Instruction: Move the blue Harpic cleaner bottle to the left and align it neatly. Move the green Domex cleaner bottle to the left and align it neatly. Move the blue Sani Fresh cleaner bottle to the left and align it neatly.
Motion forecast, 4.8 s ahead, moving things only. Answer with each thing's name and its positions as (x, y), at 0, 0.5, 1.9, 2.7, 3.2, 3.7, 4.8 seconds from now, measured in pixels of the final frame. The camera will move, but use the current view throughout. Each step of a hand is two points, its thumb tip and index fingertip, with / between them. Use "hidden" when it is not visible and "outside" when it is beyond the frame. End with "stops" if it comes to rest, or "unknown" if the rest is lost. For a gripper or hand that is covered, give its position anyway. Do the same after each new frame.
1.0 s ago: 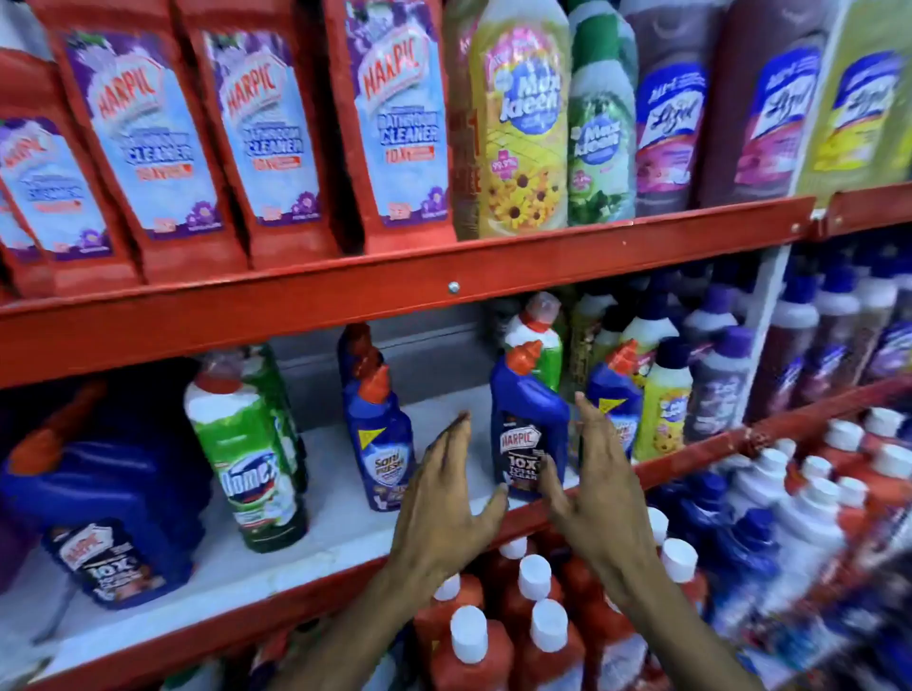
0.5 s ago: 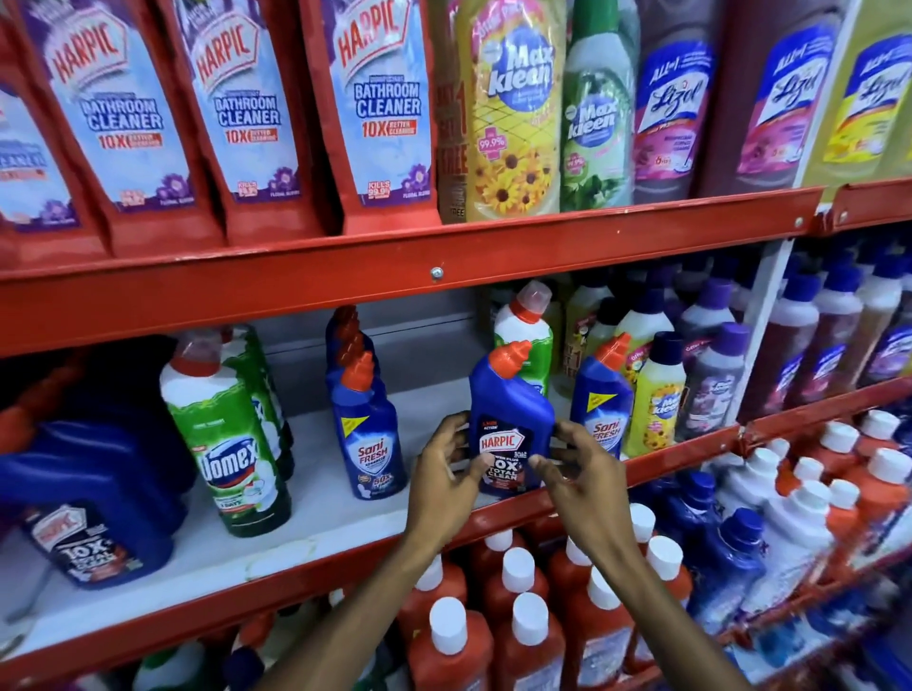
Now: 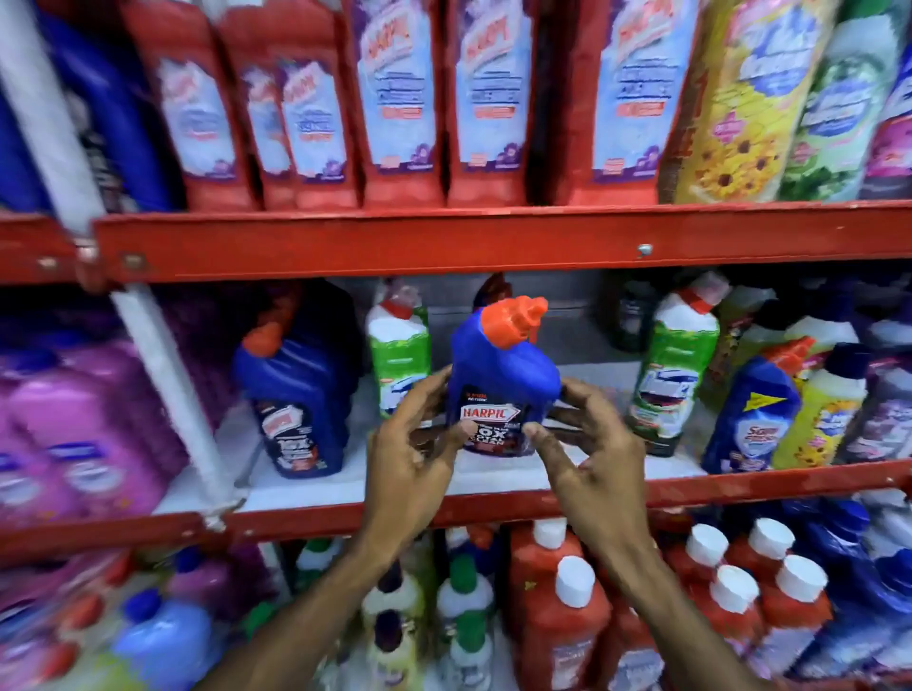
blue Harpic cleaner bottle: (500, 385) (277, 424) (270, 439) stops
green Domex cleaner bottle: (675, 368) (675, 368) (675, 368) (648, 383) (418, 388) (393, 399) (394, 406)
blue Sani Fresh cleaner bottle: (755, 413) (755, 413) (755, 413) (755, 413) (755, 413) (755, 413) (738, 408)
left hand: (471, 419)/(458, 360) (254, 465)/(239, 419) (621, 454)/(621, 387) (623, 426)/(620, 383) (418, 436)/(398, 395) (388, 452)/(368, 411) (724, 459)/(709, 413)
right hand: (532, 425)/(549, 379) (306, 453)/(311, 413) (658, 438)/(706, 391) (659, 426)/(668, 394) (445, 431)/(449, 391) (416, 439)/(422, 407) (756, 455)/(771, 415)

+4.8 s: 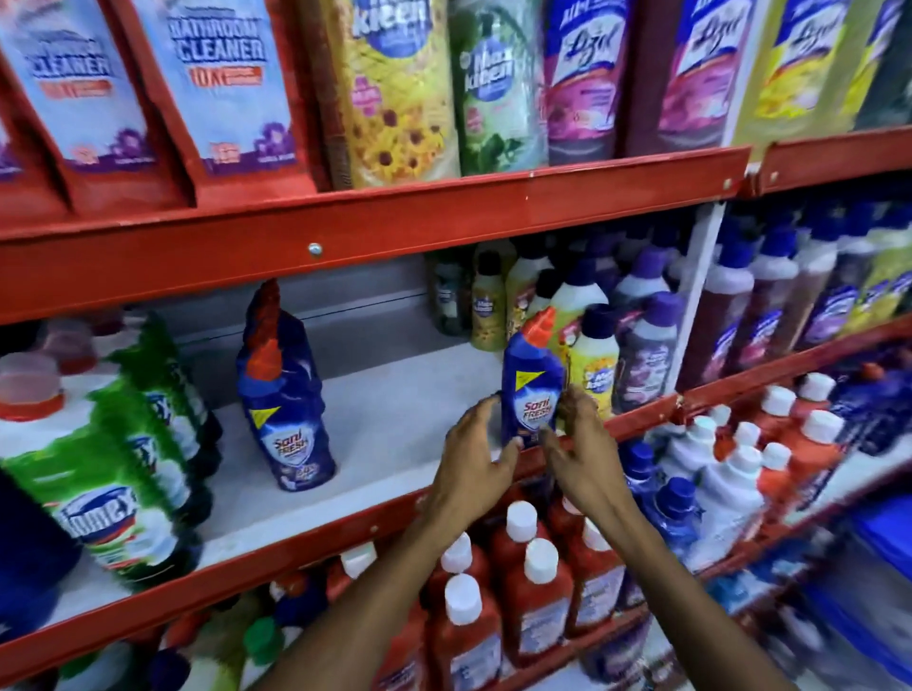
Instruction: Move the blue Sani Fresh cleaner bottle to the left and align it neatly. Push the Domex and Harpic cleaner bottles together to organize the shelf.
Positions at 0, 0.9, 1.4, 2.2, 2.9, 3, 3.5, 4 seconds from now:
blue Harpic cleaner bottle: (21, 567) (21, 567) (21, 567) (21, 567) (21, 567) (21, 567) (21, 567) outside
green Domex cleaner bottle: (86, 492) (86, 492) (86, 492) (86, 492) (105, 478) stops
blue Sani Fresh cleaner bottle: (532, 382) (288, 447) stops
left hand: (516, 440)/(501, 395) (281, 490)/(259, 453) (234, 463)/(249, 438) (56, 574)/(118, 540) (19, 526)/(127, 477) (35, 522)/(133, 477) outside outside
right hand: (542, 430)/(553, 385) (310, 488)/(303, 453) (326, 441)/(327, 415) (295, 475)/(268, 467) (158, 475)/(127, 488) (157, 474)/(126, 483) (143, 510)/(123, 487) outside/(3, 525)

